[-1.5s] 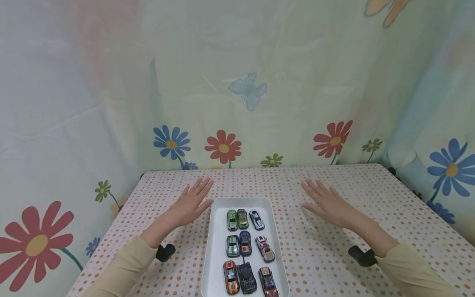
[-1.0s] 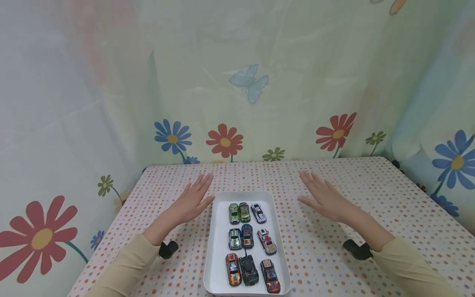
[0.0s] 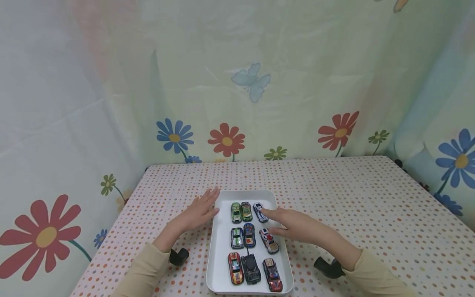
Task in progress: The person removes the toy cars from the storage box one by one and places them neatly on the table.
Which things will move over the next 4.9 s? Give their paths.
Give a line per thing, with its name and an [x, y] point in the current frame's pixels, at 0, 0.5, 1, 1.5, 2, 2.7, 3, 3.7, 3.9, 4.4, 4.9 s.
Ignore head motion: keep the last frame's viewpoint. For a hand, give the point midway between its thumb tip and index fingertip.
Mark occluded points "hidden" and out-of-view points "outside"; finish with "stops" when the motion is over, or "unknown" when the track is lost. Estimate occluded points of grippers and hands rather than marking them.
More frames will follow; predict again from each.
red and white toy car: [269, 240] [268, 240] [267, 240] [267, 238] [268, 230] [294, 201] [295, 203] stops
right hand: [274, 221] [274, 240] [274, 240] [274, 238] [276, 230] [303, 201] [304, 203] [303, 204] [303, 205] [303, 207] [303, 203]

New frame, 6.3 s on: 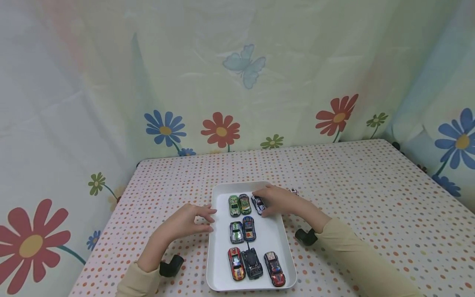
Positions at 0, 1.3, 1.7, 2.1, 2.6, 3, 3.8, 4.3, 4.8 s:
white and blue toy car: [258, 204] [262, 198] [288, 187] [309, 187] [306, 195] stops
right hand: [267, 205] [272, 198] [298, 187] [317, 187] [314, 194] [314, 185] [260, 214] [256, 225] [257, 229]

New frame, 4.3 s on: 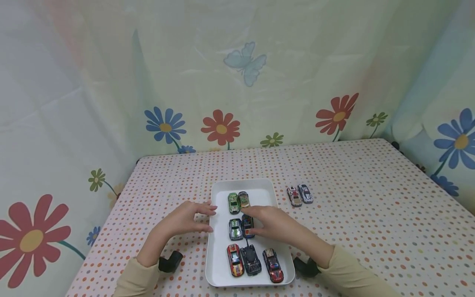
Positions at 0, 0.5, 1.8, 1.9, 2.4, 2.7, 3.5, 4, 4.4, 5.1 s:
dark blue and orange toy car: [248, 225] [248, 226] [250, 220] [255, 211] [288, 180] [308, 177] [317, 190] stops
right hand: [255, 222] [256, 226] [258, 220] [264, 211] [299, 181] [318, 178] [327, 190] [326, 192] [327, 179] [278, 211]

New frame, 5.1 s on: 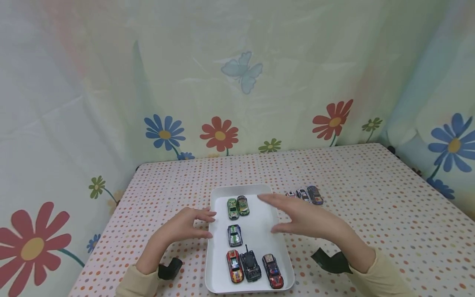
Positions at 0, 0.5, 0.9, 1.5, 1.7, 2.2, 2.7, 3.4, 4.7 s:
dark red toy car: [272, 271] [271, 274] [267, 260] [265, 253] [266, 249] [280, 216] [323, 189] [328, 209] [327, 198]
right hand: [276, 216] [277, 271] [278, 263] [273, 256] [274, 250] [288, 217] [331, 188] [340, 190] [333, 197]

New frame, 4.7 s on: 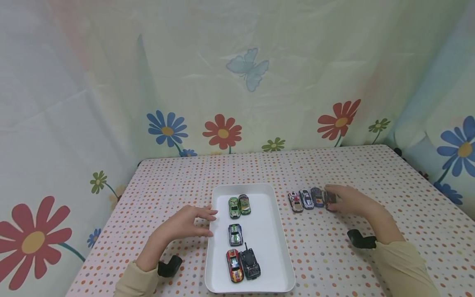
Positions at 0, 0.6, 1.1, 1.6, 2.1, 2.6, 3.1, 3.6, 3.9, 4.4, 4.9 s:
black toy tank: [250, 263] [250, 263] [250, 263] [250, 263] [249, 262] [249, 260] [257, 237] [301, 205] [309, 211] [298, 228] [293, 229]
right hand: [336, 198] [335, 181] [268, 216] [256, 264] [257, 265] [258, 263] [267, 240] [309, 204] [316, 212] [306, 230] [303, 230]

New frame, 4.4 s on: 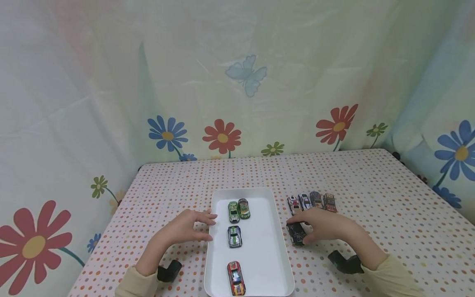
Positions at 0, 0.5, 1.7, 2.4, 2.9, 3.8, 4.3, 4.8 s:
silver toy car with green stripes: [235, 237] [235, 237] [235, 237] [235, 237] [234, 239] [253, 206] [290, 191] [304, 213]
right hand: [305, 233] [302, 233] [277, 208] [245, 234] [244, 239] [263, 206] [300, 192] [312, 212]

